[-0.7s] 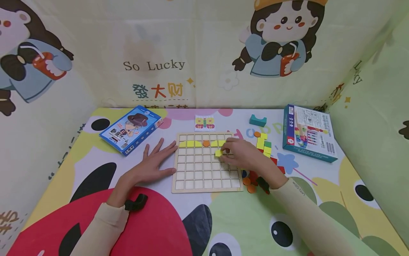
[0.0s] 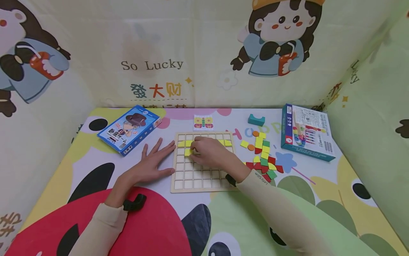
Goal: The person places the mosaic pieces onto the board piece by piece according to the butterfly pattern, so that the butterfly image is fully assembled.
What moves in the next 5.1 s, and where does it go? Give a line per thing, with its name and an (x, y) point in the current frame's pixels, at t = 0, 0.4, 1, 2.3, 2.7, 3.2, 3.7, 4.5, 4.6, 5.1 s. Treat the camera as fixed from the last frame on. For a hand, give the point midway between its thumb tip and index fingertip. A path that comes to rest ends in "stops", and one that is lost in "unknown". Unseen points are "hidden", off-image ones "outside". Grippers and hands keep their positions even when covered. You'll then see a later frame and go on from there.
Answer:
orange round tile: (251, 147) (251, 147) (251, 147) hidden (250, 147) (250, 146) (228, 145) (192, 148) (190, 149) (189, 150)
right hand: (189, 156) (183, 154) (181, 154) (238, 145) (250, 150) (250, 149) (227, 148) (190, 152) (189, 152) (187, 153)

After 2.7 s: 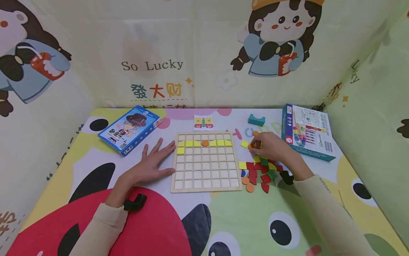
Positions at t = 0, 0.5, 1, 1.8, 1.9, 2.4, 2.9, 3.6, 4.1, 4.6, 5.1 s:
orange round tile: (251, 147) (250, 146) (228, 145) (192, 148) (190, 149) stops
yellow square tile: (244, 144) (244, 144) (244, 144) (244, 144) (244, 144) (244, 144) (244, 144) (244, 143) (243, 143) (244, 142) (231, 144)
right hand: (250, 150) (250, 149) (227, 148) (190, 152) (189, 152) (187, 153) (193, 151) (237, 142) (247, 147) (247, 147) (233, 147)

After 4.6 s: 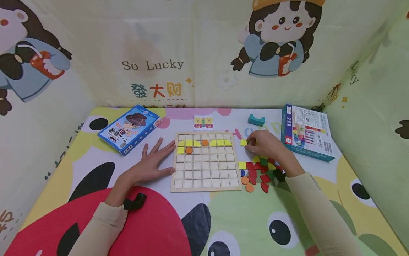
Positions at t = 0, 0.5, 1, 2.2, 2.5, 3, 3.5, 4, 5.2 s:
yellow square tile: (243, 142) (231, 144) (205, 148) (197, 150) stops
right hand: (247, 147) (233, 147) (207, 151) (202, 152) (219, 150) (255, 145) (268, 146) (270, 147) (266, 146)

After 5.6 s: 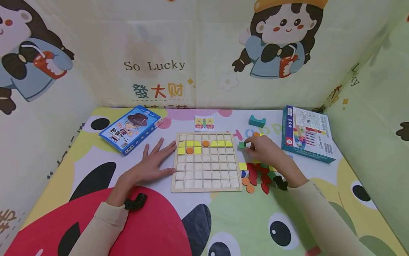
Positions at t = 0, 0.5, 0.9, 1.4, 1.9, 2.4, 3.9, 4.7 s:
green square tile: (242, 145) (214, 149) (207, 150) stops
yellow square tile: (263, 136) (263, 136) (263, 136) (263, 136) (263, 136) hidden (263, 136) (227, 145)
right hand: (244, 149) (215, 153) (209, 153) (207, 153) (208, 154) (236, 143) (266, 140) (228, 148)

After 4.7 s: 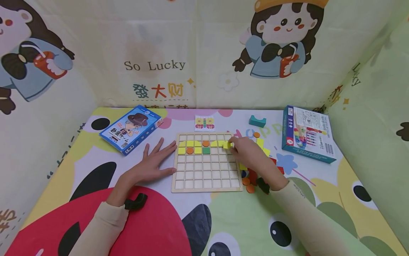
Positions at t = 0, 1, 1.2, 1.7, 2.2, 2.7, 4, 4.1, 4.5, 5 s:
yellow square tile: (227, 145) (214, 150) stops
orange round tile: (257, 134) (257, 134) (257, 134) (257, 134) (257, 134) (256, 134) (227, 148) (226, 148) (223, 149) (222, 150)
right hand: (228, 148) (215, 153) (214, 153) (226, 145) (255, 136) (257, 136) (226, 152) (223, 153) stops

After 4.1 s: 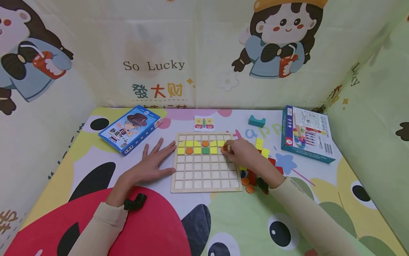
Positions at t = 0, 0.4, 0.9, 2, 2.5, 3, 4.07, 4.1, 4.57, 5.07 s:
yellow square tile: hidden hidden hidden (242, 166) (242, 165) (240, 161) (229, 150) stops
right hand: (223, 153) (220, 153) (220, 153) (244, 170) (244, 171) (243, 165) (230, 154) (230, 154) (231, 153) (241, 158)

